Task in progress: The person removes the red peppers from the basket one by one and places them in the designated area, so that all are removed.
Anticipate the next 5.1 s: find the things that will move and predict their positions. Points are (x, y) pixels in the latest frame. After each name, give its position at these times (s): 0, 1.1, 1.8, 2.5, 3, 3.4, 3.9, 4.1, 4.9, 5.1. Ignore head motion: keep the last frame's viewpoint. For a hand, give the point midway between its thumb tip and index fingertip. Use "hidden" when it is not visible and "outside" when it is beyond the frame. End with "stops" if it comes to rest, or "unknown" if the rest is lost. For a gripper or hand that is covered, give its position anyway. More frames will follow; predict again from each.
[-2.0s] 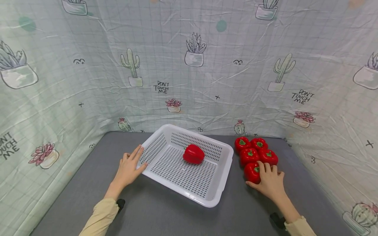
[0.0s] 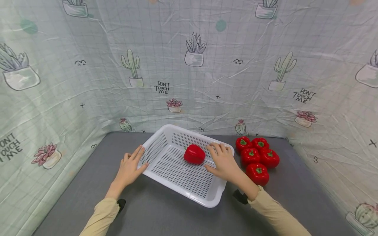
red bell pepper: (194, 155) (194, 155) (193, 156) (195, 160) (196, 163) (196, 163) (198, 162) (200, 161) (210, 159) (214, 159)
right hand: (205, 157) (193, 158) (191, 162) (193, 166) (194, 166) (194, 165) (197, 164) (198, 163) (209, 163) (212, 163)

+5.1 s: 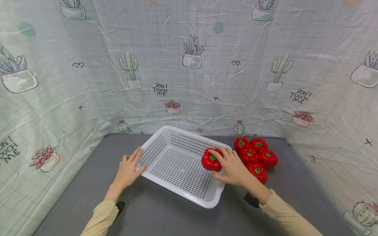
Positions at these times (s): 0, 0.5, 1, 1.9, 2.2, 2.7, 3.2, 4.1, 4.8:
red bell pepper: (212, 160) (222, 160) (239, 160) (266, 164) (273, 164) (280, 165) (282, 167) (277, 170) (275, 173)
right hand: (211, 163) (221, 163) (239, 164) (267, 168) (274, 167) (280, 167) (282, 168) (278, 171) (275, 176)

